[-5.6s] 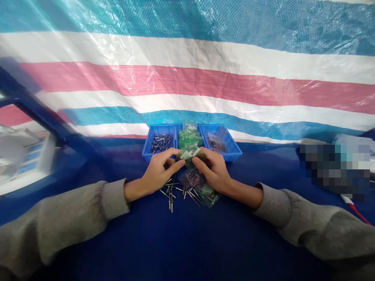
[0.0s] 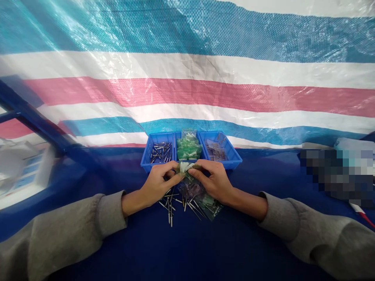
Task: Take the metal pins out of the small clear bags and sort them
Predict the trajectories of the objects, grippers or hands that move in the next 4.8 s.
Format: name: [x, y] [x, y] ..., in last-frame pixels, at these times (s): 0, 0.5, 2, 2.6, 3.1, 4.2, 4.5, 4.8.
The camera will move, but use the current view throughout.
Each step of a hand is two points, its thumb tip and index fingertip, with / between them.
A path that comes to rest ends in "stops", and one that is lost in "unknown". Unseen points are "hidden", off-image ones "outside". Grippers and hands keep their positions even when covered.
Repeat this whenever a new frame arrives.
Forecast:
left hand: [185, 174]/[182, 178] [183, 175]/[183, 171] [186, 174]/[184, 175] [187, 175]/[182, 173] [184, 171]/[175, 178] [185, 174]/[185, 173] stops
right hand: [189, 169]/[196, 179] [189, 170]/[197, 180] [189, 170]/[190, 174] [189, 170]/[194, 176] [189, 172]/[188, 173] [188, 172]/[189, 175] stops

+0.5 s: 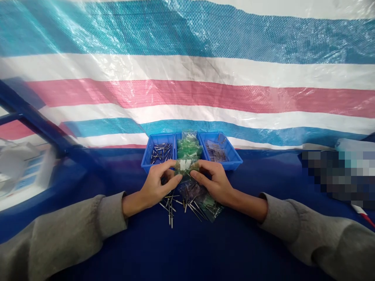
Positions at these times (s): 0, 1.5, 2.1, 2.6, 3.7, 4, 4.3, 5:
left hand: [183, 176]/[184, 172] [186, 175]/[184, 176] [187, 176]/[182, 174] [184, 173]/[175, 179] [185, 175]/[186, 174] [186, 174]/[187, 172] [184, 172]/[187, 172] [186, 174]/[183, 171]
right hand: [190, 171]/[198, 181] [190, 171]/[190, 175] [190, 171]/[194, 177] [189, 173]/[188, 174] [189, 173]/[189, 176] stops

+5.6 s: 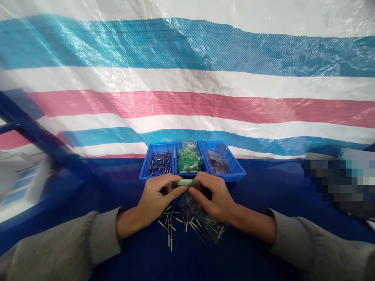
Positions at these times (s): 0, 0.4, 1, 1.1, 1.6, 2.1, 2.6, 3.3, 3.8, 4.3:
small green bag with white pieces: [186, 183] [187, 183] [186, 185] [188, 185] [201, 150] [188, 148] [189, 142] stops
bunch of small clear bags: [203, 216] [203, 216] [203, 216] [203, 216] [203, 216] [203, 216] [203, 216] [195, 203] [198, 207] [198, 203]
pile of loose metal pins: [177, 224] [177, 224] [177, 224] [177, 224] [177, 224] [177, 224] [177, 224] [182, 218] [185, 221] [184, 221]
left hand: [185, 188]/[182, 183] [188, 189]/[185, 182] [185, 189]/[184, 187] [183, 188]/[182, 186] [172, 183]/[170, 171] [169, 181]/[170, 176] [174, 193]/[181, 190] [185, 233]/[185, 194] [188, 232]/[189, 192] [179, 208]/[189, 191]
right hand: [191, 188]/[197, 197] [194, 185]/[195, 192] [194, 188]/[193, 188] [194, 187]/[192, 188] [205, 153]/[203, 153] [185, 143]/[191, 149] [196, 176]/[188, 173] [198, 226]/[192, 189] [206, 220]/[208, 211] [201, 242]/[210, 239]

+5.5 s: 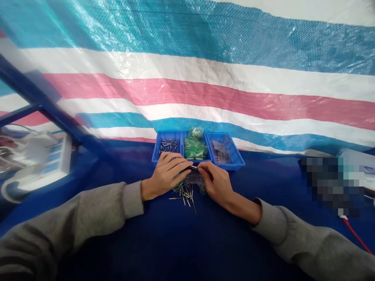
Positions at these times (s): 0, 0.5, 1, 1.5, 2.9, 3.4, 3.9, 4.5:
left hand: [189, 170]/[193, 165] [190, 172]/[189, 170] [190, 169]/[187, 169] [195, 164]/[195, 163] [183, 170]/[191, 169] [188, 173]/[196, 167] [185, 171]/[196, 166] [194, 176]/[192, 173]

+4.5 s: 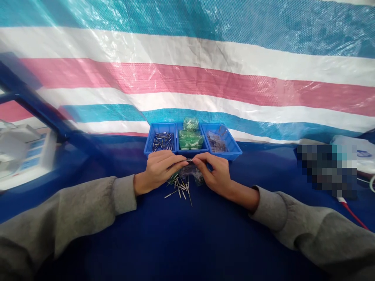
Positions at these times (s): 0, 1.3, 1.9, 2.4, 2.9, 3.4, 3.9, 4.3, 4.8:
thin metal pin: [190, 199] [190, 199] [190, 199] [190, 199] [190, 199] [190, 199] [190, 187] [191, 176] [191, 163]
left hand: [187, 164]/[185, 161] [181, 163]/[190, 160] [186, 167]/[184, 164] [182, 163]/[185, 161] [165, 127]/[166, 112] [175, 154]/[181, 154] [177, 156]/[183, 157] stops
right hand: [195, 160]/[192, 164] [201, 162]/[201, 176] [192, 165]/[189, 166] [190, 165]/[188, 167] [189, 168]/[186, 169] [188, 188]/[188, 193] [192, 202]/[197, 204] [191, 192]/[195, 194] [193, 171]/[194, 175]

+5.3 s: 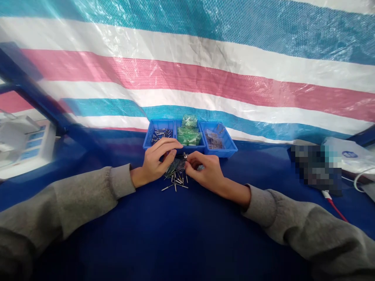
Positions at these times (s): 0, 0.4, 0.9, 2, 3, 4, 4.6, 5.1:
left hand: [175, 152]/[183, 149] [176, 153]/[185, 152] [183, 155]/[184, 152] [174, 151]/[183, 146] [184, 157]/[185, 148] [168, 148]/[174, 147] [175, 152]/[183, 144] [178, 154]/[184, 149]
right hand: [187, 164]/[187, 167] [187, 165]/[186, 167] [193, 155]/[190, 156] [191, 154]/[191, 165] [186, 161]/[184, 161] [188, 157]/[187, 163] [190, 157]/[188, 162] [191, 158]/[187, 158]

